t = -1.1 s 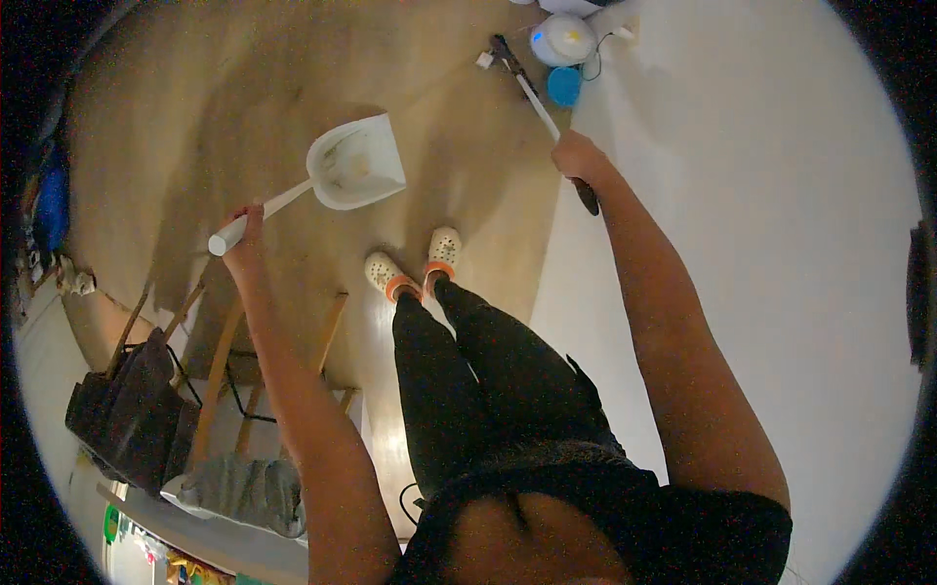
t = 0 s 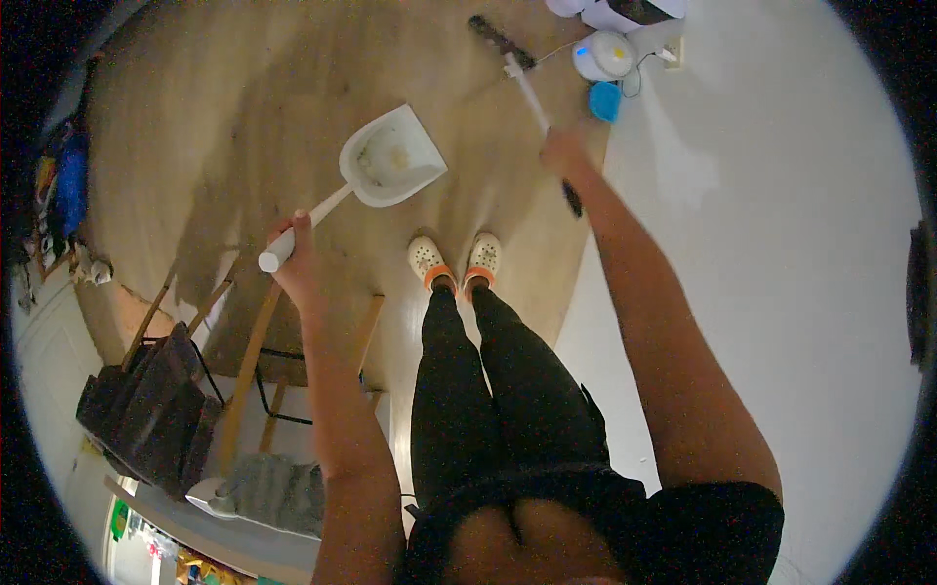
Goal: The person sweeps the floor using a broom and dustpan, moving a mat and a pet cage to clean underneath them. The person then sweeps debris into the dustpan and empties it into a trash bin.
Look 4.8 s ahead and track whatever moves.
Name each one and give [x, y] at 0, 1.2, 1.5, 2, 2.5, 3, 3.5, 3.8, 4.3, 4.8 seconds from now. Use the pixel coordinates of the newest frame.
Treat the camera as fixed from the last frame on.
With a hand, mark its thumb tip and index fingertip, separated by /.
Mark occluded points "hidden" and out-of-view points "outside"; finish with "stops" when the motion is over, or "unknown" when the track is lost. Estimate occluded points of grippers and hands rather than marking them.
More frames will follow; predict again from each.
broom with black bristles: [529, 97] [504, 58] [520, 0] [469, 12] outside outside outside outside outside outside
white long-handled dustpan: [384, 161] [356, 143] [345, 89] [350, 31] outside outside outside outside outside outside
left hand: [302, 217]/[297, 222] [248, 175]/[252, 179] [235, 115]/[238, 122] [228, 24]/[228, 31] outside outside outside outside outside outside
right hand: [547, 149]/[551, 139] [528, 123]/[537, 107] [529, 29]/[536, 32] [523, 12]/outside outside outside outside outside outside outside

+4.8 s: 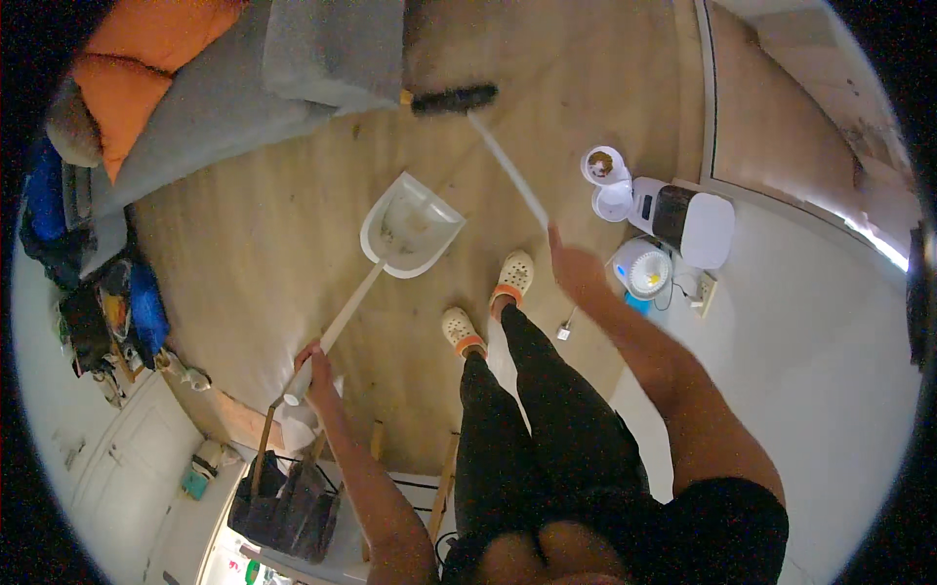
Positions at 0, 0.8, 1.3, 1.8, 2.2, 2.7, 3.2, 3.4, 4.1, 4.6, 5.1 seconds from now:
broom with black bristles: [509, 170] [548, 281] [571, 328] [649, 339] [663, 343] [650, 344] stops
white long-handled dustpan: [406, 233] [417, 267] [420, 256] [420, 256] [420, 256] hidden hidden hidden hidden hidden hidden
white pet feeder lid: [709, 231] [709, 231] [709, 231] [709, 231] [709, 231] [708, 267] [712, 270] [681, 231] [557, 131] [557, 111] [592, 128]
white double pet bowl: [609, 183] [609, 183] [609, 183] [609, 183] [609, 183] [609, 183] [609, 183] [606, 186] [597, 193] [613, 210] [721, 307]
left hand: [314, 349]/[316, 348] [325, 364]/[320, 358] [349, 363]/[341, 353] [513, 343]/[508, 337] [603, 324]/[597, 324] [692, 244]/[691, 210] [699, 231]/[694, 200] [675, 189]/[671, 176] [571, 125]/[581, 125] [559, 107]/[568, 104] [574, 113]/[582, 113]
right hand: [563, 265]/[558, 226] [562, 376]/[573, 351] [603, 430]/[605, 406] [702, 395]/[701, 381] [707, 388]/[713, 374] [694, 282]/[684, 284] [717, 294]/[709, 297] [671, 278]/[664, 275] [607, 234]/[610, 239] [627, 265]/[637, 260] [732, 360]/[739, 355]

